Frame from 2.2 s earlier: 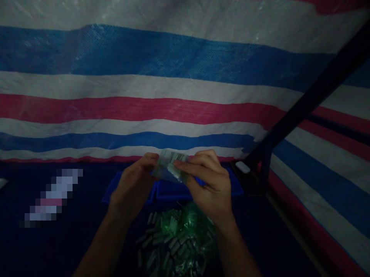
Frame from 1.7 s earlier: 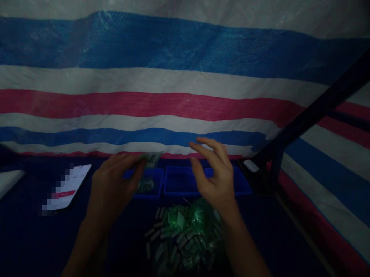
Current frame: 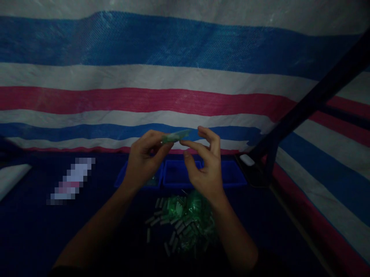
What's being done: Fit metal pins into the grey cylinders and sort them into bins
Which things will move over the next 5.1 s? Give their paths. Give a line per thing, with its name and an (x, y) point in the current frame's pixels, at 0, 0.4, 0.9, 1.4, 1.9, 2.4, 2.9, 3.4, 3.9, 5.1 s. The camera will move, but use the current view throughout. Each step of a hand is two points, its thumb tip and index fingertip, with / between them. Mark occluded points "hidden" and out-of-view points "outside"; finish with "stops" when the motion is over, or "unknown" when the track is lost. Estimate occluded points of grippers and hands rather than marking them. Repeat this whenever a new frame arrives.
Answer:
clear green-tinted bag of cylinders: (176, 137) (144, 179) (144, 179) hidden hidden hidden hidden hidden hidden hidden
clear green-tinted bag of cylinders: (190, 239) (190, 239) (195, 239) (176, 162) (200, 150) (160, 152) hidden hidden hidden hidden
clear green-tinted bag of cylinders: hidden hidden hidden hidden hidden (211, 211) (211, 211) (214, 205) (188, 170) (141, 177)
left hand: (172, 145)/(174, 142) (144, 182)/(146, 166) (194, 262)/(202, 253) (173, 162)/(175, 156) (161, 158)/(182, 159) (155, 157)/(153, 154) (173, 193)/(173, 183) (173, 196)/(174, 188) (180, 172)/(181, 175) (151, 179)/(155, 162)
right hand: (187, 152)/(180, 142) (198, 154)/(194, 142) (217, 155)/(213, 139) (191, 166)/(177, 165) (208, 157)/(206, 149) (205, 156)/(193, 152) (217, 195)/(216, 186) (225, 198)/(221, 196) (189, 193)/(182, 185) (230, 221)/(229, 206)

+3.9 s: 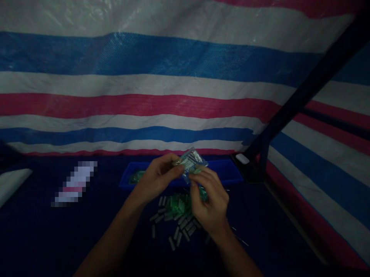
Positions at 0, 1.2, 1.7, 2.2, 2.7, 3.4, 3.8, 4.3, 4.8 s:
clear green-tinted bag of cylinders: (191, 163) (146, 175) hidden hidden hidden hidden hidden hidden hidden
clear green-tinted bag of cylinders: hidden (210, 208) (219, 204) (177, 163) (179, 159) (154, 156) (142, 176) hidden hidden
clear green-tinted bag of cylinders: (214, 224) (214, 224) (214, 224) (214, 224) (214, 224) (214, 224) (214, 224) (214, 221) (232, 209)
left hand: (185, 166)/(185, 169) (156, 175)/(158, 161) (164, 176)/(164, 165) (173, 159)/(177, 169) (169, 162)/(181, 158) (150, 154)/(150, 155) (138, 171)/(141, 163) (157, 176)/(160, 164) (169, 185)/(172, 171)
right hand: (193, 184)/(187, 177) (229, 213)/(228, 200) (220, 210)/(222, 192) (187, 170)/(176, 170) (184, 153)/(182, 161) (172, 168)/(165, 156) (210, 175)/(207, 158) (214, 227)/(209, 206) (235, 211)/(240, 199)

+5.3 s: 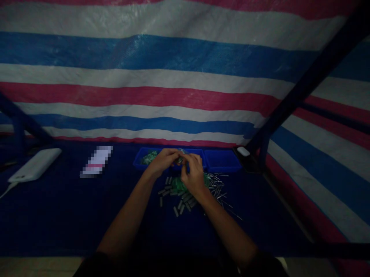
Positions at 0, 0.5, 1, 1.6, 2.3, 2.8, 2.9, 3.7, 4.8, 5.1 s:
clear green-tinted bag of cylinders: (180, 157) (182, 160) (167, 153) (193, 166) (163, 154) (160, 159) (158, 159) hidden hidden hidden
small green plastic bag of parts: hidden (182, 185) (182, 185) (182, 185) (182, 185) (182, 185) (182, 185) (179, 176) (183, 166) (180, 166)
left hand: (184, 155)/(183, 161) (178, 158)/(179, 160) (163, 152)/(165, 153) (186, 171)/(187, 170) (158, 155)/(159, 154) (152, 162)/(154, 164) (153, 162)/(155, 163) (180, 175)/(176, 173) (182, 175)/(184, 174) (177, 170)/(178, 172)
right hand: (186, 166)/(179, 158) (188, 164)/(189, 159) (200, 160)/(198, 161) (193, 169)/(196, 156) (190, 171)/(184, 167) (195, 167)/(193, 161) (199, 165)/(197, 160) (183, 180)/(181, 168) (188, 174)/(182, 169) (186, 181)/(176, 172)

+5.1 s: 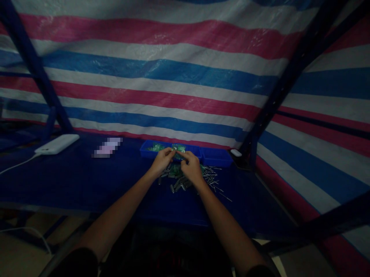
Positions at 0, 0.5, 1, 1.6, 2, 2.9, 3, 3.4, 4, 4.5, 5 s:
small green plastic bag of parts: (179, 151) (185, 150) (168, 137) (170, 130) (158, 147) hidden hidden hidden hidden hidden hidden
small green plastic bag of parts: (175, 171) (175, 171) (175, 171) (175, 171) (175, 171) (180, 158) (182, 155) (181, 152) (185, 153) (181, 150) (177, 156)
left hand: (176, 150)/(177, 154) (180, 155)/(181, 151) (168, 137)/(168, 136) (168, 131)/(170, 128) (156, 145)/(159, 145) (177, 153)/(180, 152) (177, 151)/(179, 152) (177, 152)/(175, 147) (183, 155)/(183, 155) (178, 154)/(179, 151) (175, 147)/(179, 156)
right hand: (183, 161)/(175, 152) (188, 150)/(182, 152) (184, 156)/(180, 148) (189, 151)/(187, 148) (190, 151)/(188, 149) (183, 159)/(181, 155) (185, 155)/(184, 154) (185, 159)/(181, 155) (189, 151)/(185, 151) (185, 152)/(182, 153) (186, 159)/(177, 153)

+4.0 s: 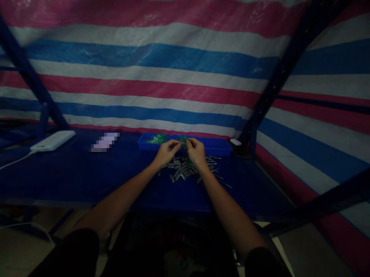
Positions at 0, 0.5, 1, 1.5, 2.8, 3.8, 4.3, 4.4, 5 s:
small green plastic bag of parts: (183, 143) (179, 140) (175, 146) (159, 139) hidden hidden hidden hidden hidden
small green plastic bag of parts: hidden hidden hidden hidden (193, 157) (173, 142) (178, 141) (175, 142) (180, 143)
left hand: (181, 145)/(182, 146) (176, 144)/(177, 142) (172, 137)/(177, 147) (155, 135)/(155, 133) (167, 140)/(168, 137) (173, 140)/(174, 146) (175, 141)/(178, 145) (172, 138)/(175, 145) (176, 149)/(181, 145)
right hand: (187, 141)/(183, 141) (183, 142)/(180, 143) (185, 150)/(175, 144) (184, 145)/(179, 142) (191, 158)/(192, 148) (173, 152)/(173, 148) (185, 146)/(180, 142) (184, 148)/(178, 142) (182, 143)/(180, 146)

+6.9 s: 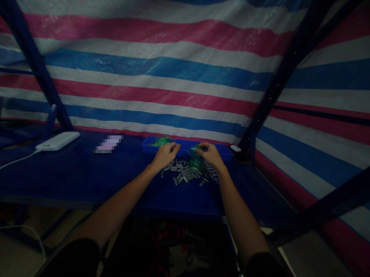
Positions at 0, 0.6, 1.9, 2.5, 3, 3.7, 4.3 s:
small green plastic bag of parts: (196, 151) (185, 149) (179, 146) (188, 142) (178, 143) (175, 149) (165, 142)
left hand: (181, 146)/(181, 148) (181, 150)/(184, 147) (173, 137)/(182, 148) (182, 152)/(186, 148) (178, 145)/(179, 146) (176, 145)/(176, 150) (162, 142)/(166, 140)
right hand: (196, 150)/(197, 148) (188, 143)/(183, 152) (187, 149)/(181, 143) (190, 145)/(188, 148) (184, 152)/(181, 145) (179, 156)/(175, 147) (179, 155)/(178, 149)

